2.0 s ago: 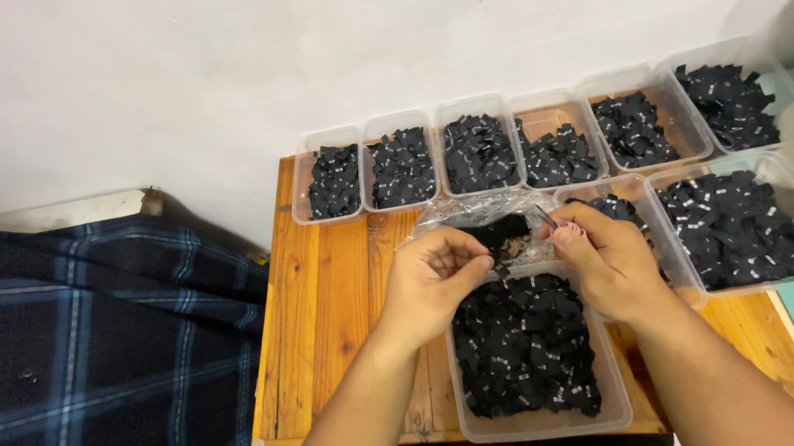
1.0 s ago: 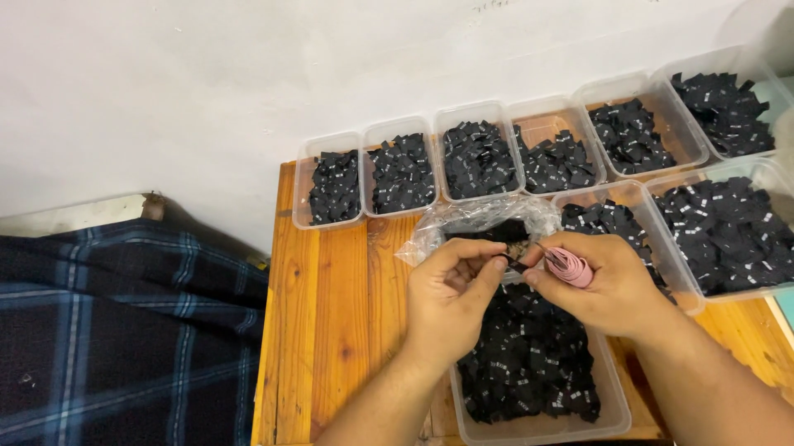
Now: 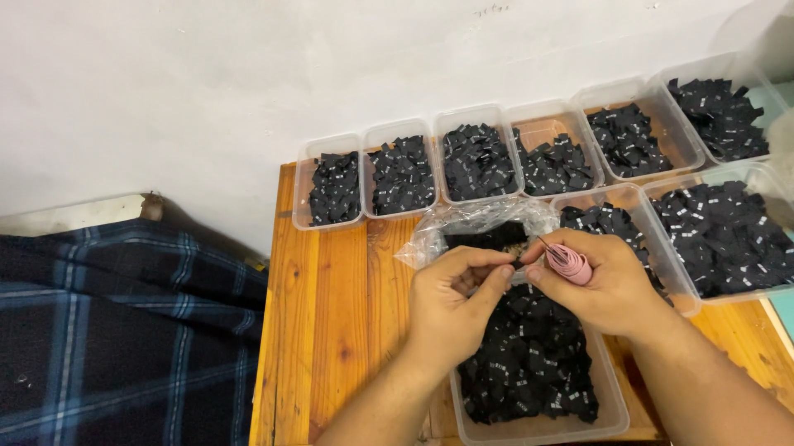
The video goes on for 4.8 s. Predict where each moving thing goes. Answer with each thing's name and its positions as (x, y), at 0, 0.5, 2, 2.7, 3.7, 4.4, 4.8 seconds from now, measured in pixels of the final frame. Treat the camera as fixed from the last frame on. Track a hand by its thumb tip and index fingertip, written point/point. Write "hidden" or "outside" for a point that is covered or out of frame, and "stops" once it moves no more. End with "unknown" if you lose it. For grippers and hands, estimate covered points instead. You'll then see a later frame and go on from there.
pink-handled thread snips: (564, 260) (560, 264) (533, 266) stops
small black fabric label: (517, 265) (520, 269) (488, 254) (492, 256) stops
left hand: (509, 269)/(510, 259) (516, 275)/(520, 268) (485, 256)/(485, 253) (490, 259)/(487, 257) (490, 260)/(488, 259) stops

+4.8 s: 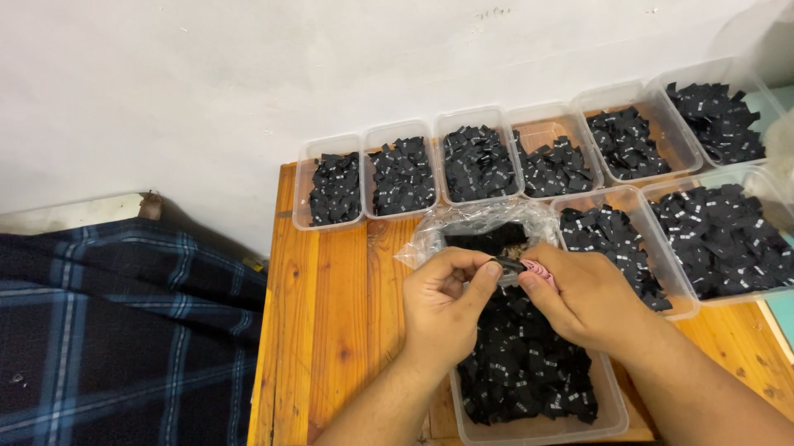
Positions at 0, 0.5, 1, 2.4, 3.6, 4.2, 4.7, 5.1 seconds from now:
pink-handled thread snips: (531, 269) (532, 268) (532, 269) (532, 269) (531, 266) (532, 269) (532, 269) (539, 251)
right hand: (527, 274)/(520, 271) (530, 272)/(525, 280) (530, 276)/(521, 274) (526, 277)/(536, 287) (530, 269)/(530, 278) (528, 274)/(528, 282) (528, 272)/(535, 286) (531, 261)/(551, 264)

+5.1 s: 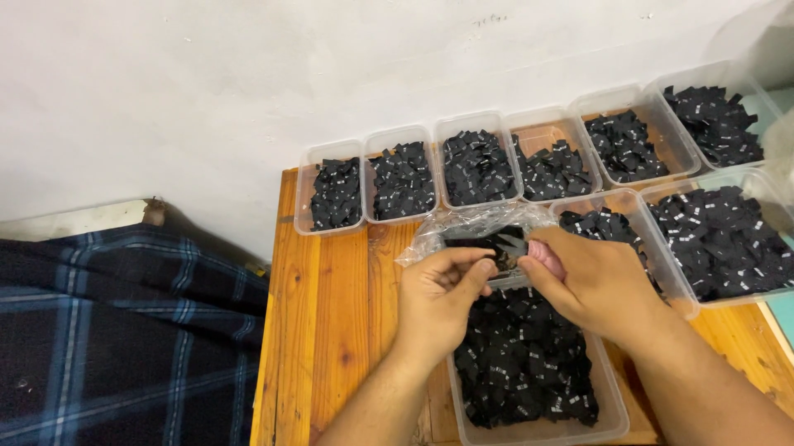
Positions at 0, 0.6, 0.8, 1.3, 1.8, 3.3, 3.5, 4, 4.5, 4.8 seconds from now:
pink-handled thread snips: (536, 253) (523, 252) (521, 252) (519, 260) (534, 252) (554, 267) (553, 268) (554, 273) (557, 273) (559, 266)
small black fabric label: (495, 256) (465, 248) (465, 248) (463, 244) (461, 241) (513, 271) (515, 271) (520, 282) (522, 286) (505, 275)
left hand: (489, 266)/(493, 255) (459, 252)/(462, 231) (454, 250)/(460, 230) (453, 249)/(458, 229) (465, 253)/(457, 227) (508, 275)/(505, 259) (512, 277)/(511, 267) (513, 285)/(518, 284) (519, 290)/(520, 287) (502, 278)/(504, 277)
right hand: (528, 263)/(548, 266) (523, 263)/(510, 234) (524, 262)/(507, 232) (524, 267)/(499, 235) (528, 265)/(520, 215) (522, 278)/(521, 276) (521, 280)/(521, 278) (524, 285)/(533, 291) (527, 285)/(534, 292) (536, 282)/(526, 268)

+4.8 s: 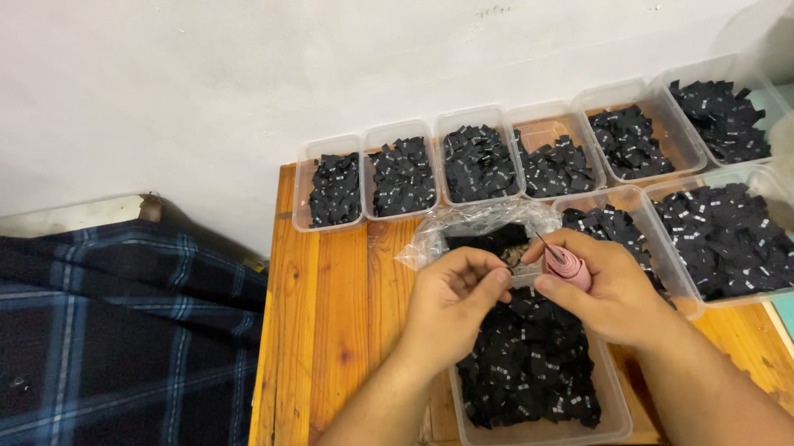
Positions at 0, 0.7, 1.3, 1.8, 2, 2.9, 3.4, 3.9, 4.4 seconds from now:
pink-handled thread snips: (563, 263) (537, 272) (536, 271) (536, 271) (535, 271) (537, 266) (531, 272) stops
small black fabric label: (509, 271) (496, 262) (501, 265) (491, 257) (495, 258) (494, 257) (498, 258) (501, 261) (502, 264)
left hand: (505, 275)/(507, 274) (489, 268)/(489, 260) (493, 270)/(492, 263) (485, 266)/(484, 258) (489, 267)/(485, 259) (491, 268)/(486, 251) (492, 267)/(493, 256) (496, 270)/(496, 259) (497, 271)/(499, 266)
right hand: (540, 278)/(529, 264) (528, 285)/(521, 271) (525, 284)/(521, 267) (523, 282)/(518, 264) (522, 281)/(515, 261) (529, 275)/(520, 265) (523, 281)/(513, 277) (523, 284)/(514, 279) (522, 286)/(518, 284)

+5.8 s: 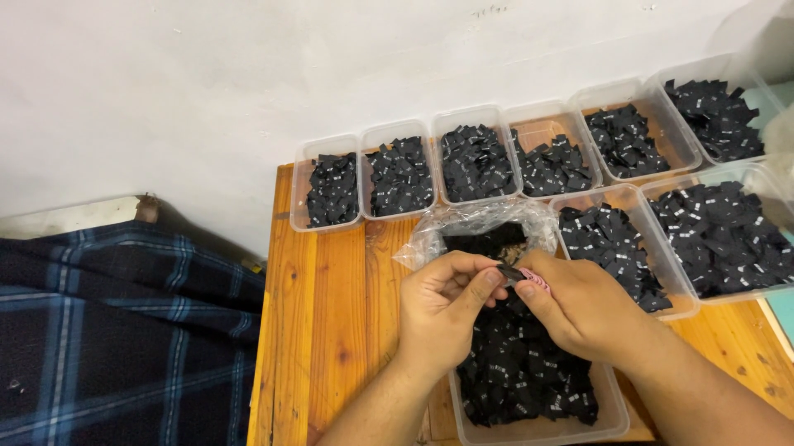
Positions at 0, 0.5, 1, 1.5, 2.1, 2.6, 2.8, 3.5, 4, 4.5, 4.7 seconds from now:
left hand: (495, 273)/(498, 269) (495, 273)/(498, 270) (494, 273)/(497, 271) (498, 275)/(499, 271) (500, 275)/(499, 272) (497, 268)/(495, 266) (495, 266)/(496, 263) (488, 260)/(489, 251) (492, 263)/(494, 258) stops
right hand: (523, 284)/(530, 295) (524, 284)/(531, 293) (523, 284)/(534, 294) (521, 284)/(527, 292) (521, 283)/(534, 294) (521, 274)/(530, 291) (519, 270)/(525, 292) (525, 265)/(522, 282) (518, 277)/(515, 282) stops

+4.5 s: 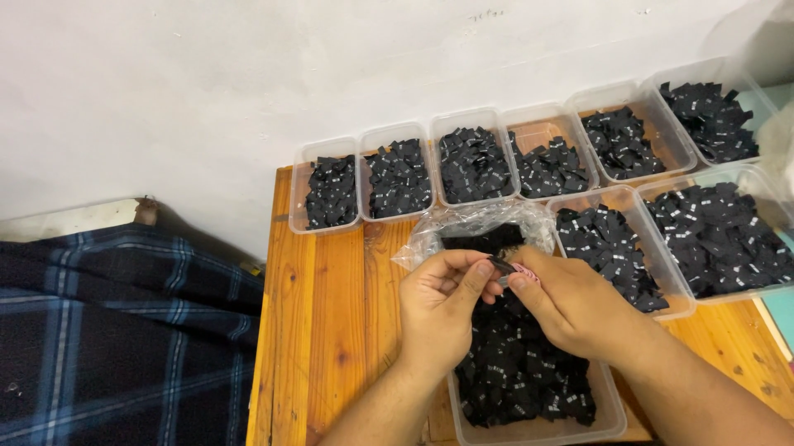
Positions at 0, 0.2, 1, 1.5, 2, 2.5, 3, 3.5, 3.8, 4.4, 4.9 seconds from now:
pink-handled thread snips: (521, 271) (521, 271) (521, 268) (523, 268) (533, 255) (532, 254) (538, 249) (557, 240) (589, 225) (736, 123) (751, 110)
small black fabric label: (493, 258) (493, 257) (493, 254) (494, 254) (434, 226) (413, 215) (409, 212) (449, 205) hidden hidden hidden
left hand: (489, 265)/(490, 260) (489, 264)/(490, 260) (489, 263)/(491, 258) (488, 264)/(491, 255) (433, 235)/(432, 220) (408, 220)/(409, 206) (402, 224)/(405, 202) (452, 209)/(445, 193) (514, 241)/(508, 211) (509, 266)/(512, 243) (483, 266)/(489, 258)
right hand: (516, 276)/(512, 284) (516, 275)/(518, 286) (515, 273)/(509, 278) (516, 271)/(514, 282) (518, 266)/(525, 240) (518, 263)/(510, 223) (528, 260)/(522, 220) (530, 249)/(536, 204) (540, 242)/(550, 210) (686, 140)/(699, 121) (750, 124)/(752, 121)

